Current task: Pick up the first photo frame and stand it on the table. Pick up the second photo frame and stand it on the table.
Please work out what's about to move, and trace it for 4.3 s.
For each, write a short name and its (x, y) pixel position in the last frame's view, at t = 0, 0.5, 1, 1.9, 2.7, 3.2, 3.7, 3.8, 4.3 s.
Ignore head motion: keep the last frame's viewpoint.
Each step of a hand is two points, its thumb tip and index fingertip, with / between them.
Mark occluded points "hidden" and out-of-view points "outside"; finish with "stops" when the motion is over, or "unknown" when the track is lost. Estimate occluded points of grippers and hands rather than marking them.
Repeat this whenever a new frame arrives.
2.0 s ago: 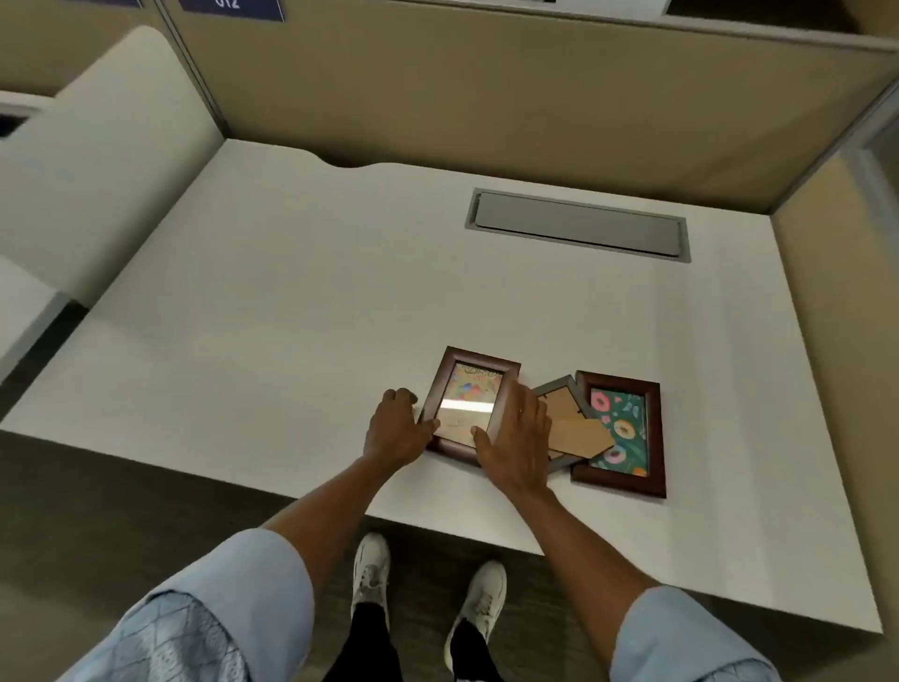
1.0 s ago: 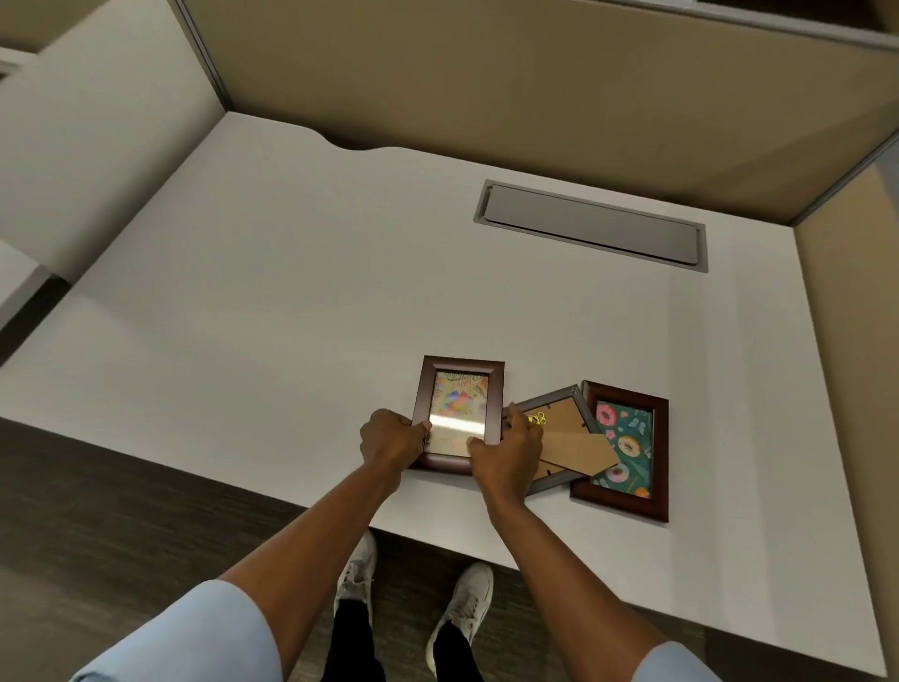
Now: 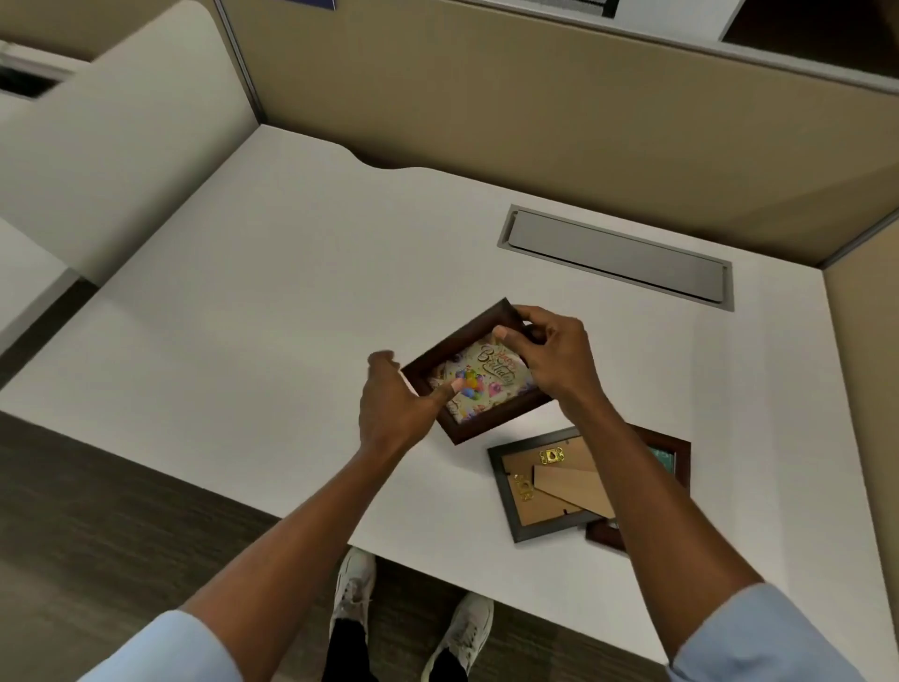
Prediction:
brown photo frame with birthday picture: (480, 375) (470, 388) (439, 370) (417, 382) (347, 350) stops
left hand: (457, 385)/(396, 356) (445, 390)/(444, 380) (418, 381)/(412, 367) (391, 388)/(386, 375) (325, 363)/(319, 338) (332, 386)/(305, 368) (455, 449)/(441, 433) (483, 452)/(470, 433) (502, 448)/(492, 437)
right hand: (499, 332)/(503, 312) (452, 333)/(451, 311) (456, 372)/(471, 364) (444, 379)/(442, 359) (376, 360)/(374, 338) (378, 383)/(399, 346) (539, 498)/(553, 462) (556, 528)/(563, 479) (579, 530)/(546, 481)

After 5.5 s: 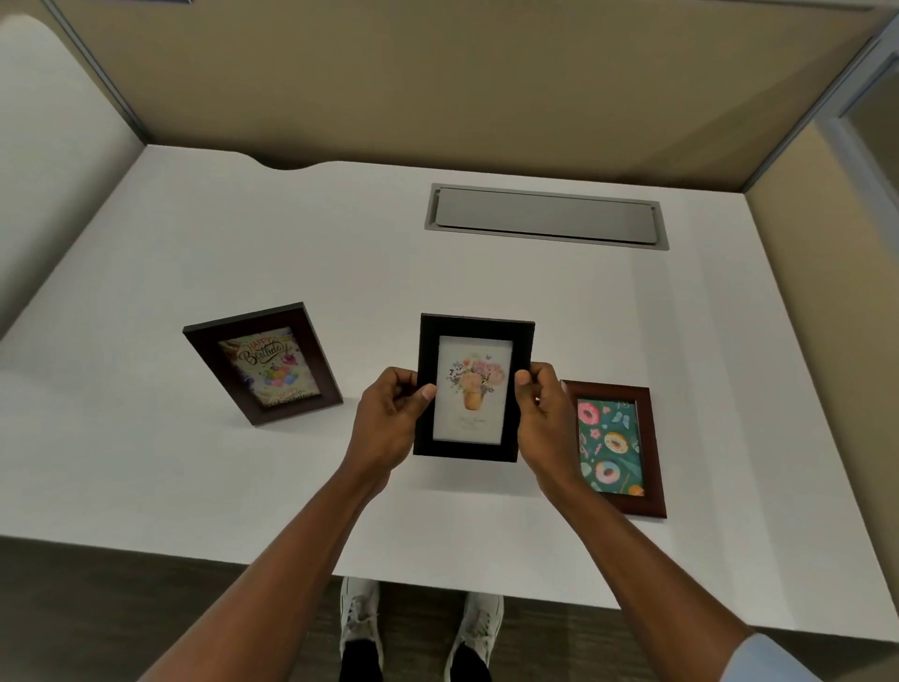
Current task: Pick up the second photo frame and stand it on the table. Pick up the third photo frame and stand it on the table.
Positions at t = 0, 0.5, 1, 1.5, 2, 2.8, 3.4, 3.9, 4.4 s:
black photo frame with flower picture: (472, 388) (437, 365) (410, 343) (430, 341) stops
brown photo frame with donut picture: (611, 447) (611, 447) (611, 447) (611, 447) (611, 447) (597, 448) (580, 413) (579, 397) (584, 384)
left hand: (427, 386)/(425, 389) (396, 372)/(391, 366) (377, 354)/(371, 347) (398, 366)/(388, 358) (441, 435)/(423, 428) (570, 436)/(552, 453) (542, 403)/(531, 401) (536, 392)/(529, 387) (552, 405)/(557, 400)
right hand: (520, 369)/(514, 382) (462, 357)/(476, 356) (439, 340)/(447, 338) (456, 336)/(461, 329) (589, 417)/(610, 396) (616, 454)/(633, 445) (605, 420)/(609, 401) (595, 392)/(600, 369) (612, 430)/(635, 386)

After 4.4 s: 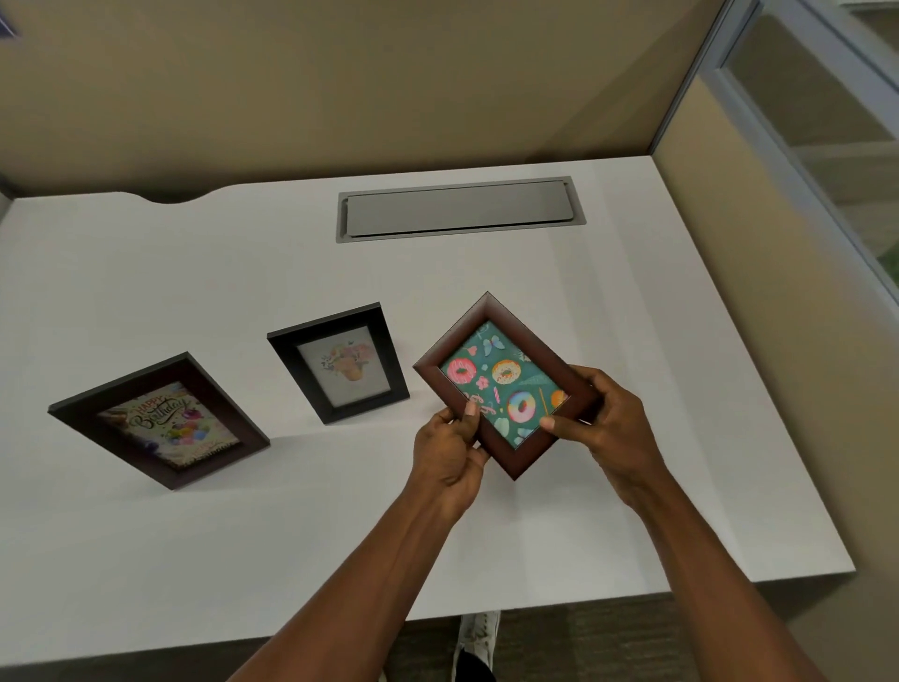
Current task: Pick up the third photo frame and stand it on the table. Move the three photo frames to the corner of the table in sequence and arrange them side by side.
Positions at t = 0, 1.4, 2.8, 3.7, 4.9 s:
brown photo frame with donut picture: (501, 384) (487, 361) (511, 350) (528, 358) (528, 358)
left hand: (481, 408)/(486, 401) (467, 377)/(468, 351) (483, 378)/(465, 359) (217, 540)/(195, 531) (88, 432)/(58, 423)
right hand: (541, 424)/(557, 374) (544, 334)/(539, 338) (542, 352)/(539, 339) (281, 472)/(299, 437) (162, 391)/(189, 398)

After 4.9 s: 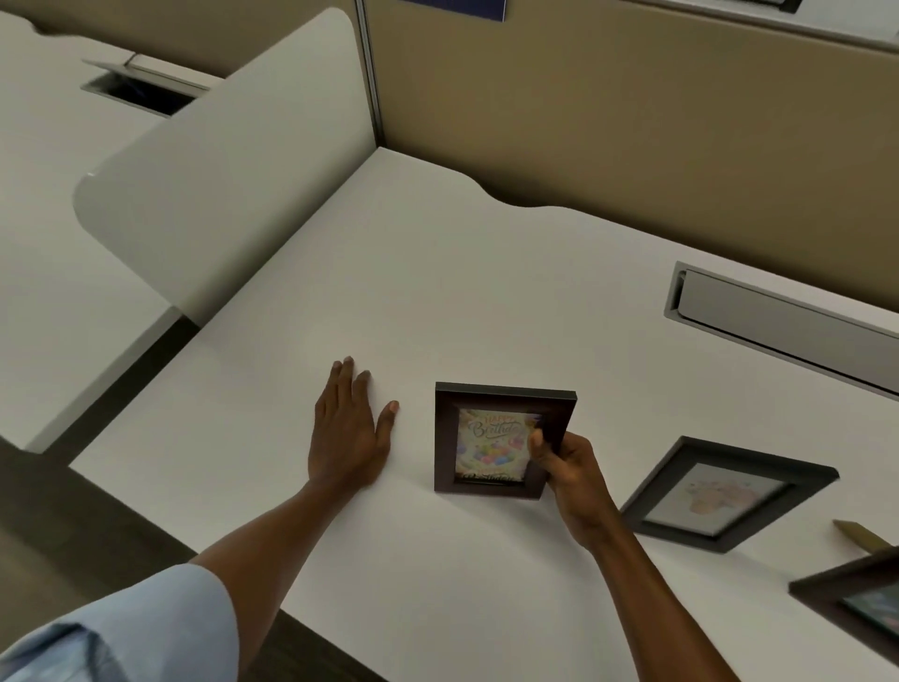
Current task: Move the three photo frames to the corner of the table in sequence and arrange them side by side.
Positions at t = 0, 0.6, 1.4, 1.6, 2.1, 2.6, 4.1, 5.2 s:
brown photo frame with birthday picture: (496, 444) (423, 301) (396, 249) stops
black photo frame with flower picture: (716, 498) (716, 498) (716, 498) (716, 498) (716, 498) (716, 498) (661, 443) (498, 249)
left hand: (389, 401)/(361, 373) (376, 391)/(337, 365) (377, 391)/(334, 366) (377, 391)/(333, 365) (377, 391)/(331, 366) (439, 425)/(386, 390) (403, 380)/(359, 355) (380, 361)/(333, 339)
right hand: (525, 430)/(508, 430) (466, 260)/(433, 277) (429, 208)/(403, 227) (425, 210)/(403, 231) (452, 313)/(469, 315) (642, 576)/(657, 574) (676, 444)/(668, 416) (522, 217)/(505, 229)

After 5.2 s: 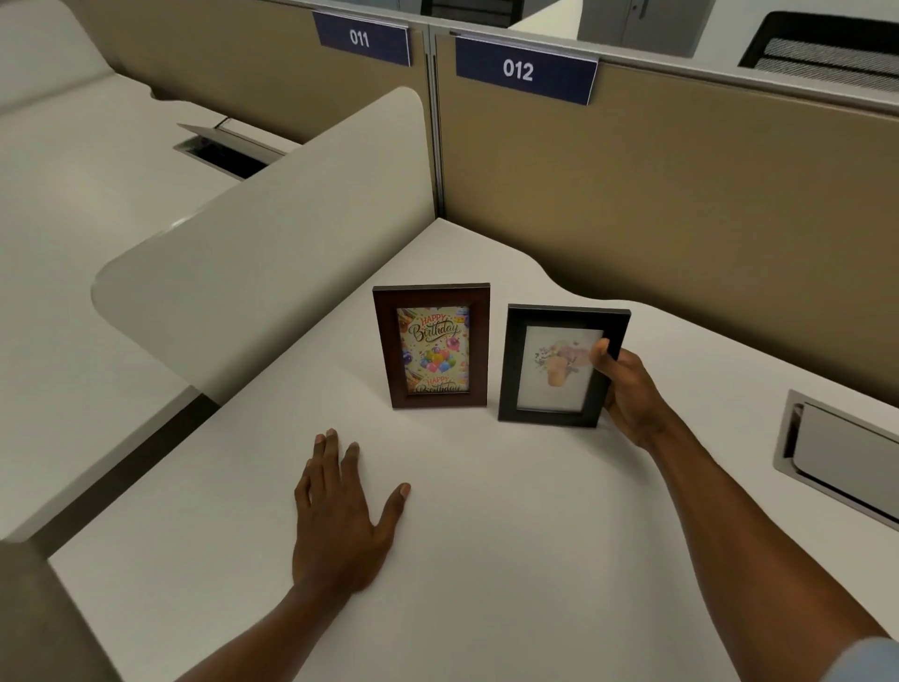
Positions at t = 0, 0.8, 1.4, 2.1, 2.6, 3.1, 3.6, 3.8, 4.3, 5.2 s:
black photo frame with flower picture: (558, 367) (543, 351) stops
brown photo frame with donut picture: outside outside outside outside outside outside outside (889, 635) (720, 438) (653, 363)
left hand: (399, 485)/(353, 442) (400, 483)/(352, 442) (399, 485)/(346, 449) outside/(566, 624) outside/(574, 617) (557, 630)/(496, 525) (548, 609)/(482, 510) (538, 582)/(467, 492) (527, 572)/(460, 492) (526, 568)/(460, 490)
right hand: (593, 338)/(569, 336) (575, 320)/(555, 324) (660, 526)/(688, 466) outside outside unknown

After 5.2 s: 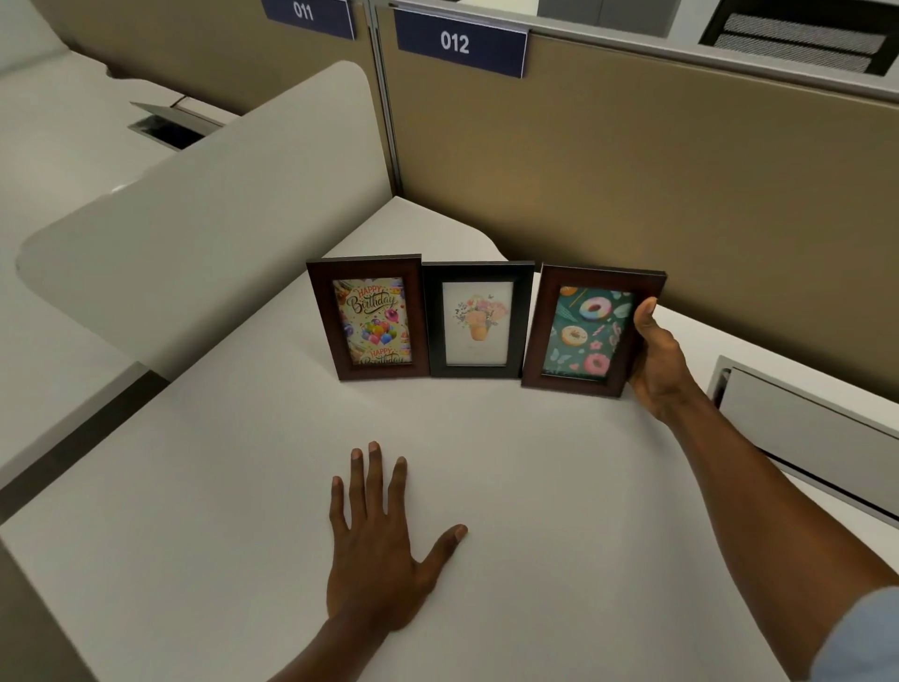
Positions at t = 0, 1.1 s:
right hand: (640, 300)/(596, 308) (628, 286)/(587, 295)

